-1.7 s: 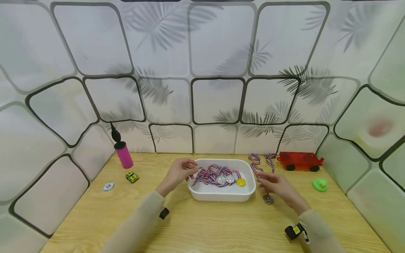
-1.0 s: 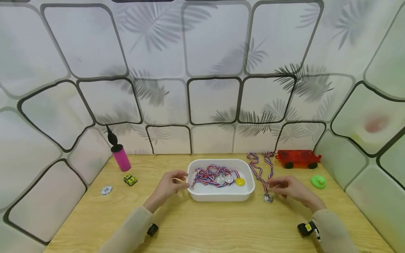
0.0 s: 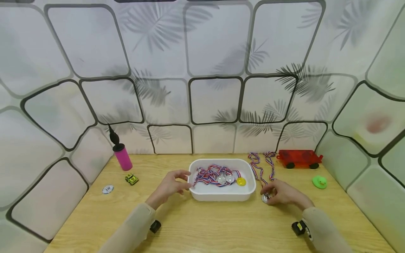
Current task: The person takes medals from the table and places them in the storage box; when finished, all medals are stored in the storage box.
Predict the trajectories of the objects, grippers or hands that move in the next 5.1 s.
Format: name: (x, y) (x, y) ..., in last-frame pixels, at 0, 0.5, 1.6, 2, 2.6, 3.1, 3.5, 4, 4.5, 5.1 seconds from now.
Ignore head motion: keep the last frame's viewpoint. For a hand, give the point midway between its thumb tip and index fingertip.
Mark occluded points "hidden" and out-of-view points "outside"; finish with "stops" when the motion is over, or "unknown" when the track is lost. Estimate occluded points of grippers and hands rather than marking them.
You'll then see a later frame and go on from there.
silver medal with striped ribbon: (266, 197) (261, 192) (264, 151) (262, 142) (253, 137) (244, 147) (236, 151) (224, 158) (213, 166) (203, 173)
right hand: (263, 198) (257, 189) (262, 144) (261, 131) (252, 126) (242, 138) (233, 143) (219, 151) (210, 162) (202, 169)

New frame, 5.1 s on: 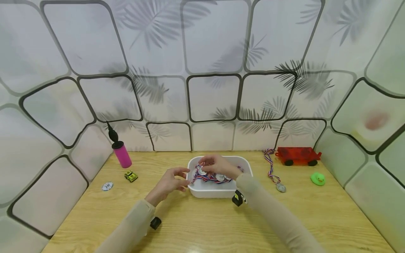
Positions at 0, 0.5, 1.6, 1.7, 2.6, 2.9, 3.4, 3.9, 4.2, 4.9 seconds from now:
silver medal with striped ribbon: (202, 171) (200, 173) (195, 178) stops
right hand: (200, 166) (199, 169) (195, 175) (195, 175) (202, 170) (210, 166) (228, 162) (245, 163) (256, 166) (277, 182)

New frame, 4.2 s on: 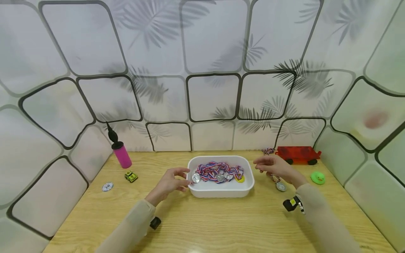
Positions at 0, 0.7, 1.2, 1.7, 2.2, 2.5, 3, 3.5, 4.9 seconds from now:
silver medal with striped ribbon: (281, 186) (281, 186) (281, 185) (279, 187) (272, 177) (270, 165) (266, 146) (265, 134) (240, 151)
right hand: (255, 165) (277, 181) (276, 186) (275, 187) (270, 173) (268, 159) (266, 140) (263, 126) (237, 145)

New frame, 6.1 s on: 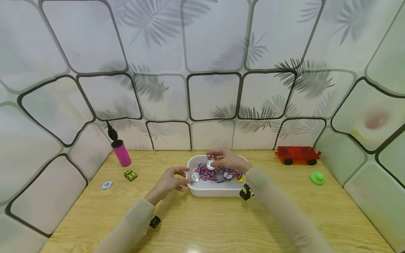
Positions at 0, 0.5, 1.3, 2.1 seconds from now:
silver medal with striped ribbon: (211, 165) (209, 169) (207, 176) (207, 178)
right hand: (208, 159) (208, 167) (209, 174) (209, 175)

